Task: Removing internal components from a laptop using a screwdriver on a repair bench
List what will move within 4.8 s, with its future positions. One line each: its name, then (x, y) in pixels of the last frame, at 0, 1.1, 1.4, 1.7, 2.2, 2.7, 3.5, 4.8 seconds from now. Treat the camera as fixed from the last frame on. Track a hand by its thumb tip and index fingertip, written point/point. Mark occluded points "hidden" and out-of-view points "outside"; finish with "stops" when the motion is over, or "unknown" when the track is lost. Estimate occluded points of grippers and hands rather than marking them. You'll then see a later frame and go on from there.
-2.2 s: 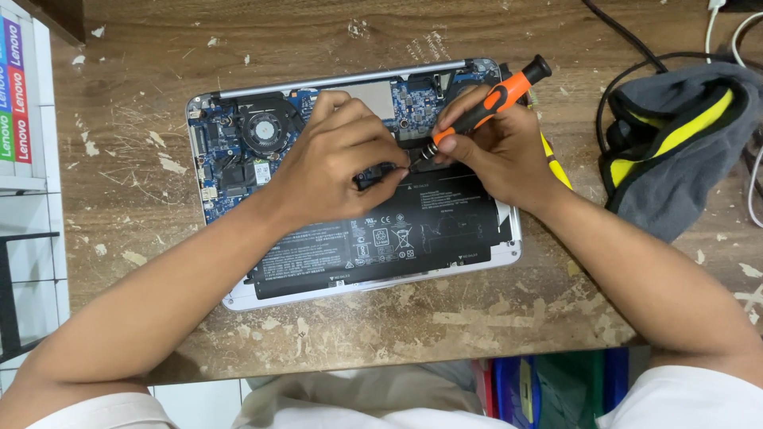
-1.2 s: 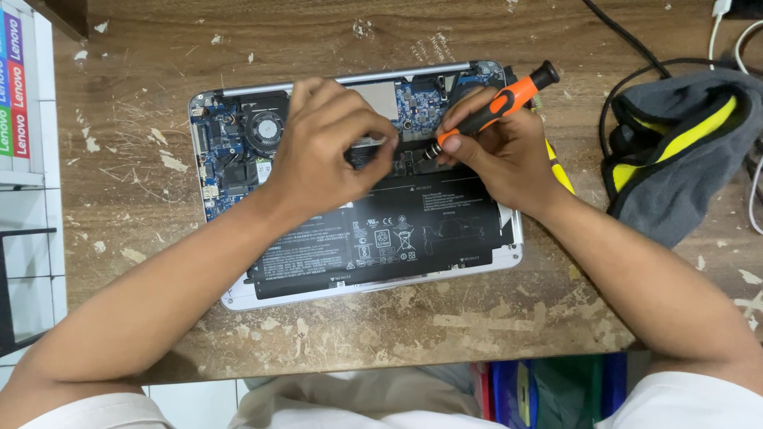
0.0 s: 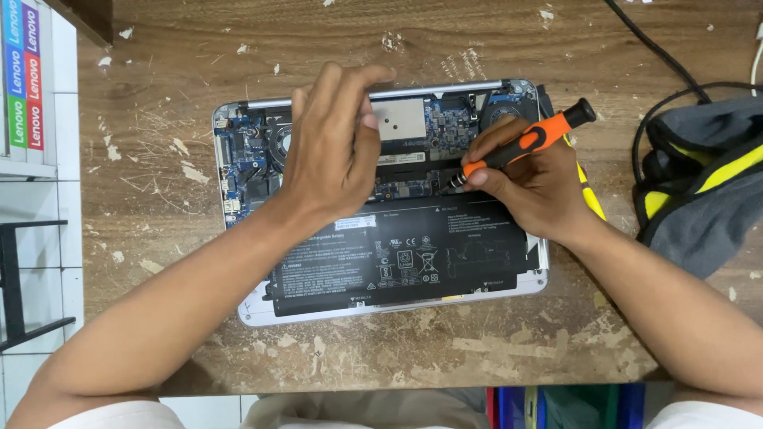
orange and black screwdriver: (519, 147) (428, 164) (424, 172) (413, 174) (398, 166) (402, 173) (398, 174) (409, 168)
left hand: (361, 112)/(390, 79) (371, 127)/(399, 118) (409, 186)/(434, 149) (391, 177)/(421, 160) (349, 182)/(409, 147) (337, 181)/(409, 159) (335, 171)/(410, 163) (413, 183)/(413, 160)
right hand: (471, 174)/(475, 159) (393, 179)/(409, 151) (395, 183)/(410, 160) (387, 180)/(398, 163) (502, 163)/(457, 125) (372, 197)/(410, 178) (370, 182)/(418, 182) (391, 188)/(406, 177)

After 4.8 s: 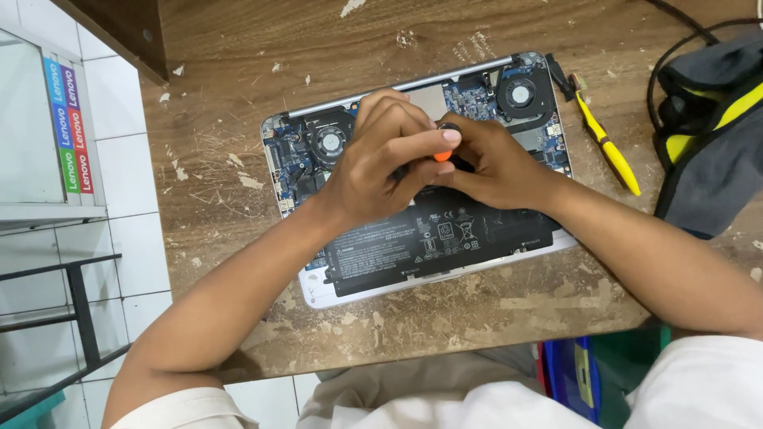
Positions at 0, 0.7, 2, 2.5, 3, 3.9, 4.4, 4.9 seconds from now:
left hand: (449, 162)/(449, 140) (432, 165)/(434, 144) (428, 167)/(453, 146) (443, 164)/(456, 150) (452, 163)/(451, 154) (455, 188)/(445, 136) (430, 166)/(450, 143) (442, 160)/(453, 141)
right hand: (426, 173)/(438, 161) (430, 175)/(408, 163) (432, 176)/(417, 168) (436, 175)/(423, 178) (430, 186)/(404, 134) (432, 168)/(414, 157) (433, 171)/(410, 171) (436, 174)/(424, 173)

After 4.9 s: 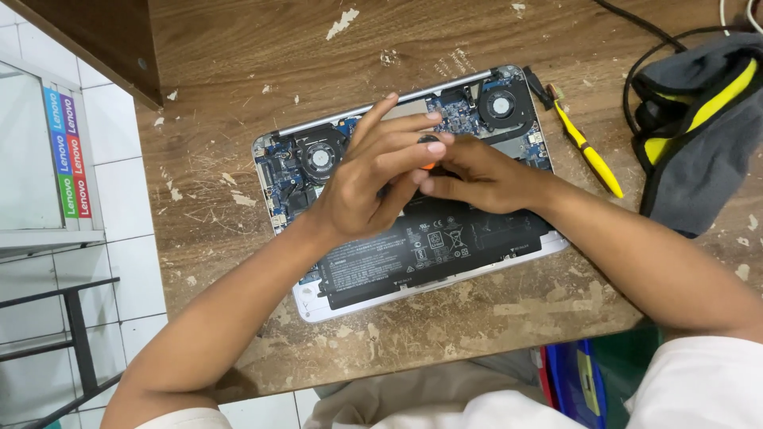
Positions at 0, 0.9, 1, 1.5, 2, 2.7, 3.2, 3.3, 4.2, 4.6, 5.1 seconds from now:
left hand: (426, 172)/(434, 153) (414, 184)/(434, 157) (417, 191)/(438, 160) (417, 184)/(432, 150) (441, 187)/(414, 114) (433, 180)/(435, 158) (433, 181)/(432, 156) (440, 186)/(428, 157) (439, 187)/(430, 156) (436, 187)/(434, 155) (440, 190)/(429, 163)
right hand: (422, 185)/(411, 185) (412, 194)/(398, 180) (413, 186)/(407, 174) (417, 183)/(406, 172) (422, 187)/(400, 176) (414, 193)/(389, 177) (411, 199)/(390, 173) (417, 190)/(400, 166) (420, 188)/(396, 157) stops

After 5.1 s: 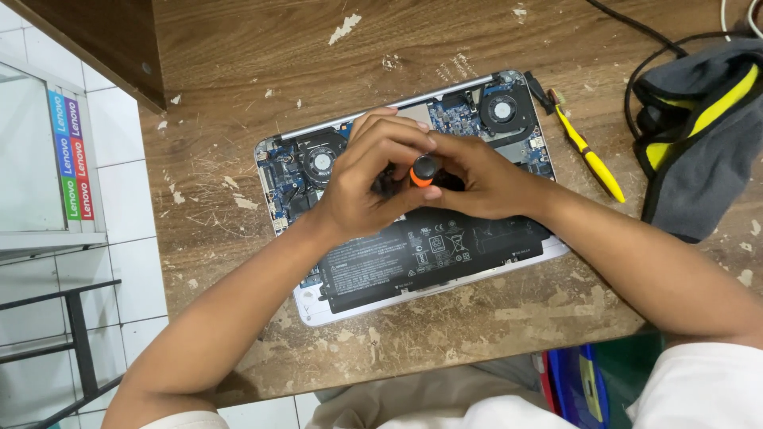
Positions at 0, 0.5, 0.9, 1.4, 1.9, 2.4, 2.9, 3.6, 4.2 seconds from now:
orange and black screwdriver: (422, 174) (428, 168) (418, 165) (412, 167) (415, 163) (414, 165) (410, 161) (419, 160) (416, 161)
left hand: (441, 192)/(430, 164) (425, 184)/(438, 157) (415, 179)/(444, 150) (406, 180)/(441, 148) (410, 183)/(439, 152) (425, 187)/(436, 162) (437, 197)/(430, 156) (425, 180)/(441, 151) (419, 181)/(443, 154)
right hand: (418, 191)/(393, 160) (418, 199)/(396, 172) (431, 185)/(405, 182) (426, 184)/(406, 183) (425, 184)/(400, 177) (424, 180)/(392, 171) (424, 183)/(394, 166) (423, 189)/(393, 170) (424, 188)/(397, 177)

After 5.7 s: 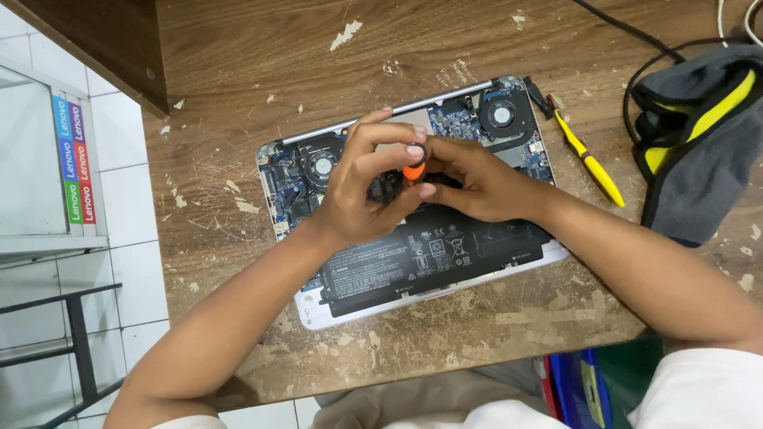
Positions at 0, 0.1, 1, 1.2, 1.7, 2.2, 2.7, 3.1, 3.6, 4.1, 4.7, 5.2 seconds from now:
left hand: (434, 186)/(421, 152) (419, 190)/(421, 159) stops
right hand: (422, 188)/(407, 174) (425, 187)/(403, 179) (426, 187)/(400, 166) (418, 191)/(389, 169) (420, 193)/(393, 166) (419, 196)/(393, 158) (421, 193)/(396, 167) (414, 197)/(393, 161) (419, 191)/(393, 165) (417, 193)/(393, 162) (417, 204)/(388, 175) (415, 195)/(384, 169)

